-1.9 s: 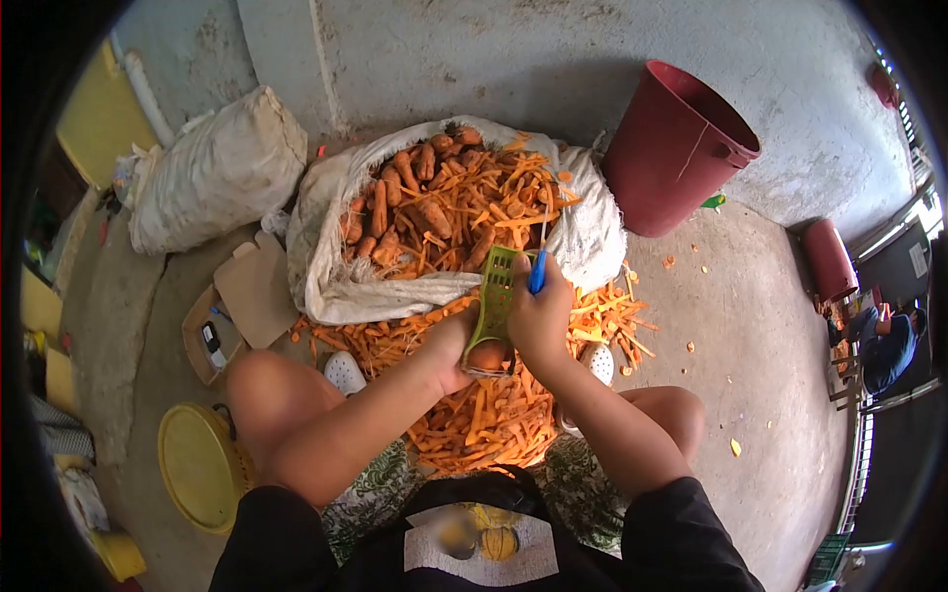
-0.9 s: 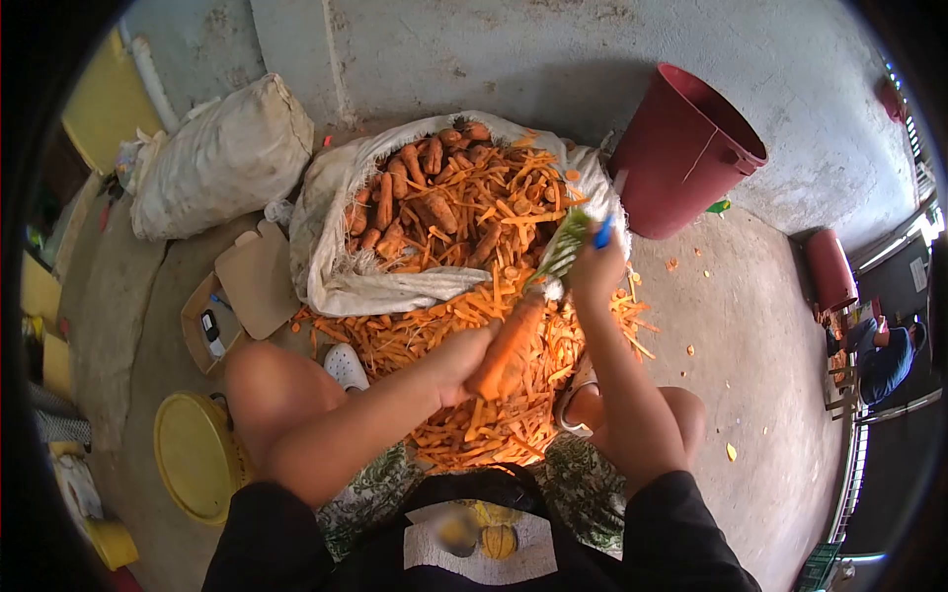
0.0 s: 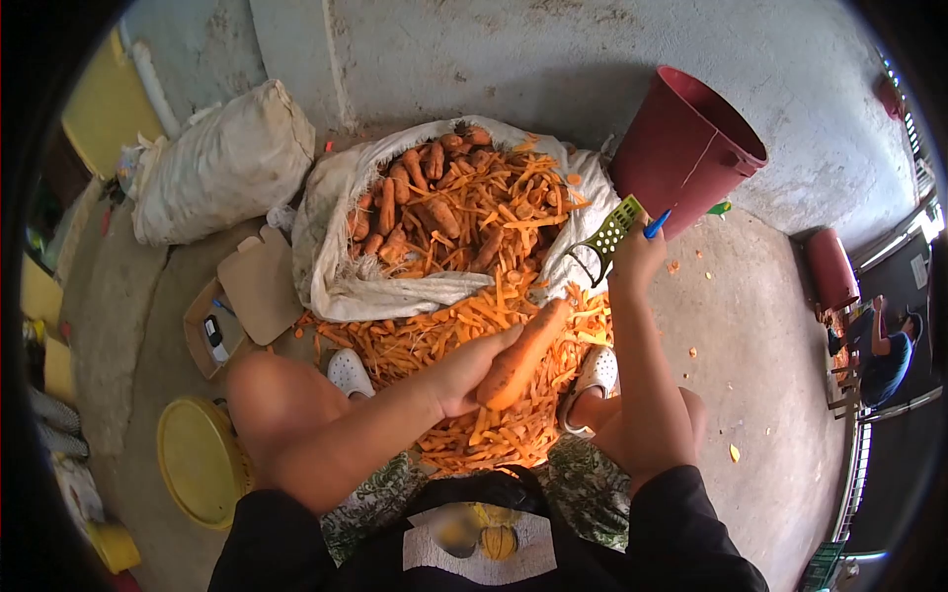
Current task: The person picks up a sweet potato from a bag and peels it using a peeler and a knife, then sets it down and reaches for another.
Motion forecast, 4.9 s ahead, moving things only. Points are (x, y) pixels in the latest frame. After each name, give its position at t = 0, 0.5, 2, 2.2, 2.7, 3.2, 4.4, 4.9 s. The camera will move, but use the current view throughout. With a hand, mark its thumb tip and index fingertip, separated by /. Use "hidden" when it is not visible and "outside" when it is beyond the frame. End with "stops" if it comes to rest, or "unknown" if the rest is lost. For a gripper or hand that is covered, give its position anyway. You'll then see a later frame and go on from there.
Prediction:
green peeler: (607, 237) (505, 300) (499, 311) (546, 267) (511, 300) (607, 243) (513, 372) (525, 307)
blue-handled knife: (664, 216) (552, 256) (548, 265) (594, 238) (572, 253) (657, 223) hidden (562, 245)
slender orange sweet potato: (524, 355) (499, 352) (491, 362) (506, 363) (487, 352) (515, 349) (508, 323) (490, 272)
left hand: (516, 326)/(536, 346) (490, 303)/(515, 315) (489, 307)/(512, 317) (506, 325)/(525, 347) (493, 300)/(517, 308) (516, 319)/(533, 343) (523, 345)/(529, 309) (491, 308)/(489, 260)
right hand: (634, 213)/(624, 223) (528, 257)/(530, 276) (521, 268)/(526, 288) (577, 235)/(570, 249) (539, 255)/(532, 274) (632, 221)/(620, 233) (477, 329)/(464, 310) (537, 259)/(529, 263)

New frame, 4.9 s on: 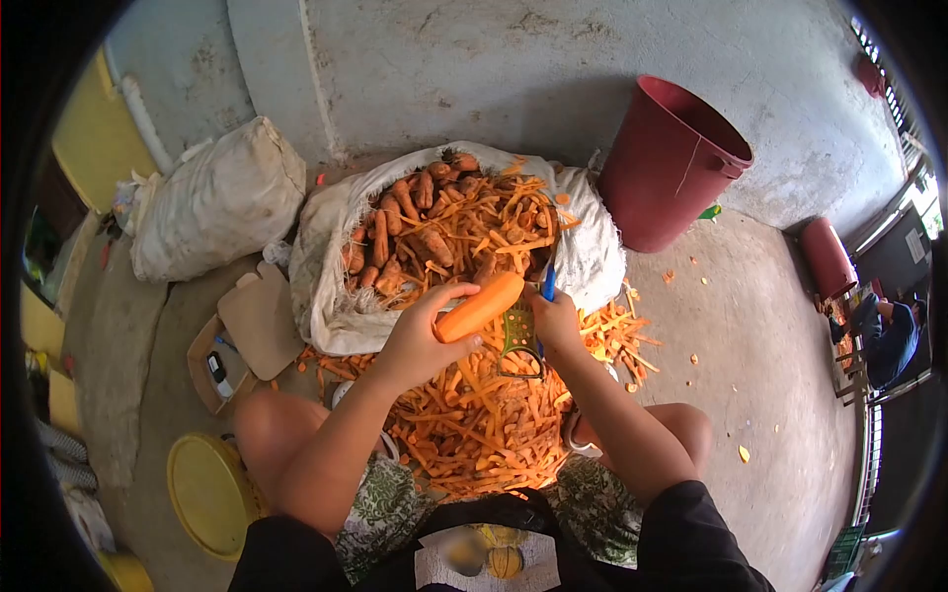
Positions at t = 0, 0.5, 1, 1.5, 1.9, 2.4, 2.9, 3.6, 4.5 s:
green peeler: (518, 334) (516, 358) (519, 354) (546, 330) (510, 405) (764, 130) (899, 464) hidden hidden
blue-handled knife: (551, 271) (498, 304) (504, 308) (554, 273) (500, 337) (796, 91) (907, 428) hidden hidden
slender orange sweet potato: (480, 306) (460, 307) (473, 310) (479, 349) (473, 385) (709, 98) hidden hidden hidden
left hand: (483, 341)/(478, 295) (470, 332)/(463, 302) (470, 335)/(465, 306) (469, 367)/(471, 337) (462, 404)/(463, 368) (448, 395)/(440, 365) (439, 371)/(425, 356) (440, 377)/(425, 362) (440, 377)/(423, 365)
right hand: (527, 287)/(520, 290) (506, 318)/(515, 317) (512, 326)/(516, 323) (541, 297)/(543, 310) (488, 366)/(481, 374) (765, 102)/(758, 106) unknown

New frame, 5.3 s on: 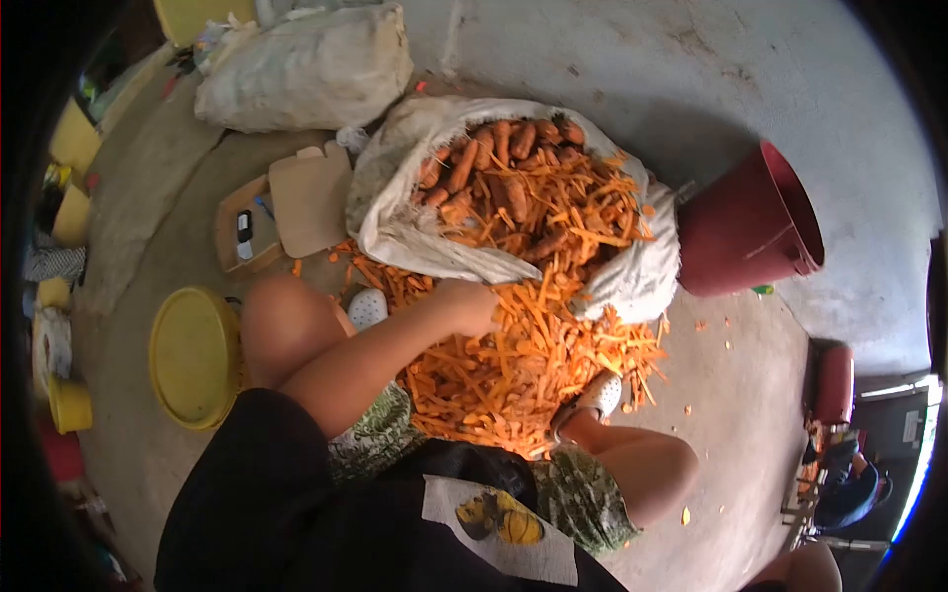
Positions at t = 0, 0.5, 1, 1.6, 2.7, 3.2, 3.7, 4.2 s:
green peeler: hidden (827, 434) (718, 290) (684, 275) (691, 299) (651, 324) (583, 317) (581, 301)
blue-handled knife: hidden (829, 391) (749, 275) (720, 254) (749, 280) (732, 312) (644, 296) (655, 284)
thick orange sweet potato: (514, 198) (514, 198) (514, 198) (514, 201) (599, 192) (581, 353) (548, 356) (540, 332)
left hand: (496, 327)/(480, 310) (489, 258)/(484, 263) (500, 193)/(496, 197) (500, 191)/(489, 201) (586, 169)/(622, 197) (596, 313)/(621, 335) (569, 321)/(590, 348) (557, 287)/(572, 313)

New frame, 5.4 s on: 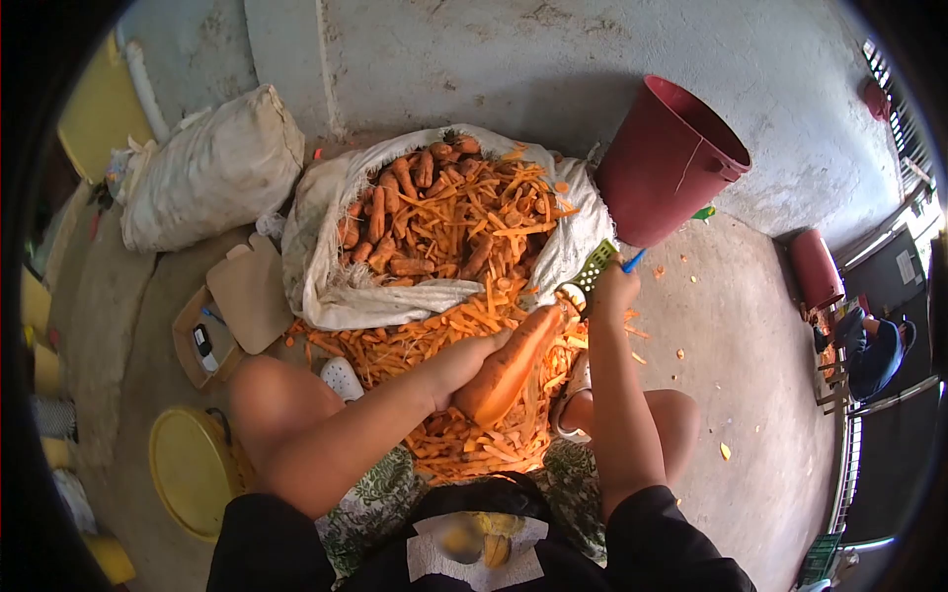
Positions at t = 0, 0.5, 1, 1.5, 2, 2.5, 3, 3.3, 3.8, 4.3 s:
green peeler: (591, 272) (494, 303) (489, 308) (593, 263) (500, 296) (495, 305) (595, 261) (486, 321) (546, 280) (618, 272)
blue-handled knife: (638, 256) (540, 259) (546, 272) (643, 252) (547, 252) (558, 264) (647, 249) (540, 276) (612, 253) (666, 265)
thick orange sweet potato: (511, 366) (482, 360) (475, 356) (494, 358) (480, 355) (473, 340) (497, 364) (481, 364) (490, 342) (512, 371)
left hand: (509, 331)/(521, 356) (489, 312)/(504, 331) (479, 308)/(501, 324) (497, 325)/(514, 353) (490, 307)/(514, 325) (475, 299)/(498, 314) (498, 332)/(513, 360) (485, 312)/(505, 328) (490, 310)/(510, 332) (512, 340)/(525, 364)
right hand: (613, 249)/(601, 258) (528, 260)/(528, 269) (525, 264)/(516, 274) (617, 245)/(604, 254) (535, 253)/(531, 269) (532, 261)/(522, 275) (618, 241)/(603, 254) (515, 273)/(513, 286) (580, 250)/(565, 261) (640, 255)/(627, 261)

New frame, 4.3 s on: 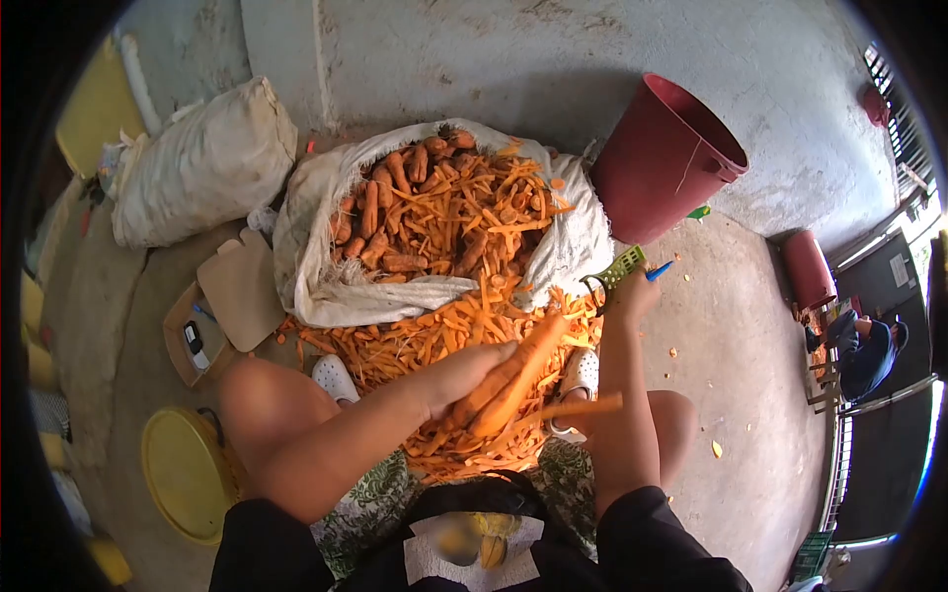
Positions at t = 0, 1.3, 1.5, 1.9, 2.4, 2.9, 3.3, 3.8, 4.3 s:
green peeler: (616, 272) (484, 324) (511, 290) (566, 267) (493, 307) (604, 250) (538, 317) (521, 343) (515, 338)
blue-handled knife: (665, 266) (530, 273) (554, 260) (623, 249) (545, 267) (655, 234) (540, 260) (508, 287) (509, 288)
thick orange sweet potato: (511, 374) (479, 368) (484, 363) (484, 343) (483, 357) (482, 349) (458, 312) (476, 289) (471, 291)
left hand: (511, 343)/(524, 367) (474, 315)/(496, 323) (489, 328)/(509, 343) (480, 315)/(500, 333) (478, 310)/(501, 321) (500, 346)/(493, 331) (484, 318)/(470, 295) (484, 315)/(468, 289) (476, 311)/(460, 280)
right hand: (640, 256)/(626, 261) (508, 277)/(513, 297) (545, 259)/(541, 276) (593, 245)/(580, 255) (523, 264)/(521, 281) (628, 230)/(618, 239) (534, 279)/(536, 280) (511, 310)/(514, 304) (506, 301)/(512, 302)

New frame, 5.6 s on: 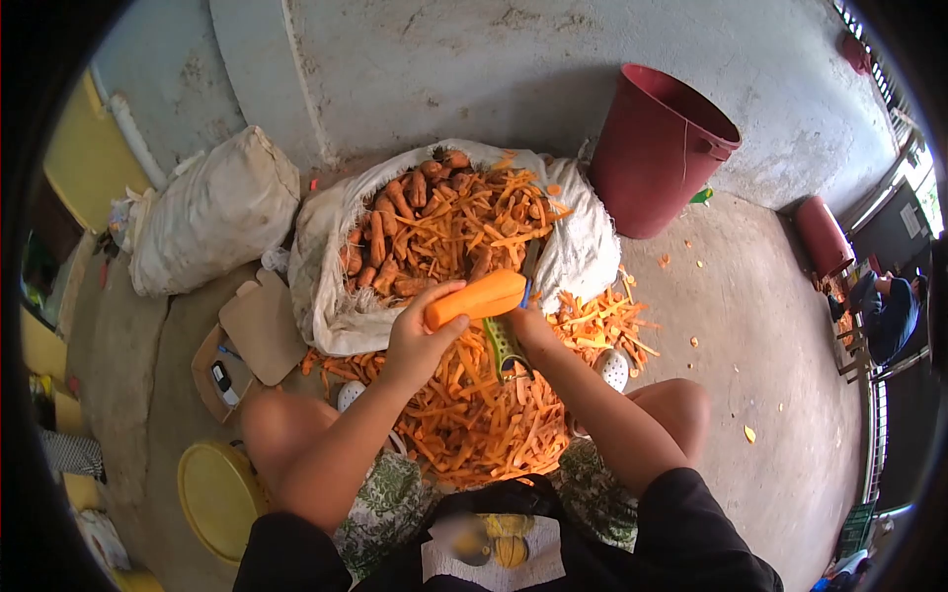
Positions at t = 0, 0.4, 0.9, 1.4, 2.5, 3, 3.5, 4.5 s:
green peeler: (502, 346) (506, 339) (507, 378) (528, 372) (536, 323) (533, 368) (539, 382) (553, 336)
blue-handled knife: (527, 284) (506, 269) (465, 320) (477, 314) (523, 265) (500, 334) (512, 352) (547, 286)
thick orange sweet potato: (477, 299) (469, 306) (451, 293) (458, 305) (465, 321) (458, 325) (470, 344) (479, 372)
left hand: (465, 315)/(462, 290) (478, 346)/(477, 332) (465, 330)/(464, 322) (470, 339)/(467, 331) (473, 366)/(476, 333) (477, 351)/(477, 321) (486, 379)/(485, 348) (487, 388)/(480, 340)
right hand: (498, 297)/(488, 298) (502, 296)/(499, 288) (486, 337)/(498, 328) (509, 327)/(514, 319) (529, 291)/(531, 291) (521, 344)/(517, 326) (529, 354)/(518, 335) (550, 303)/(557, 310)

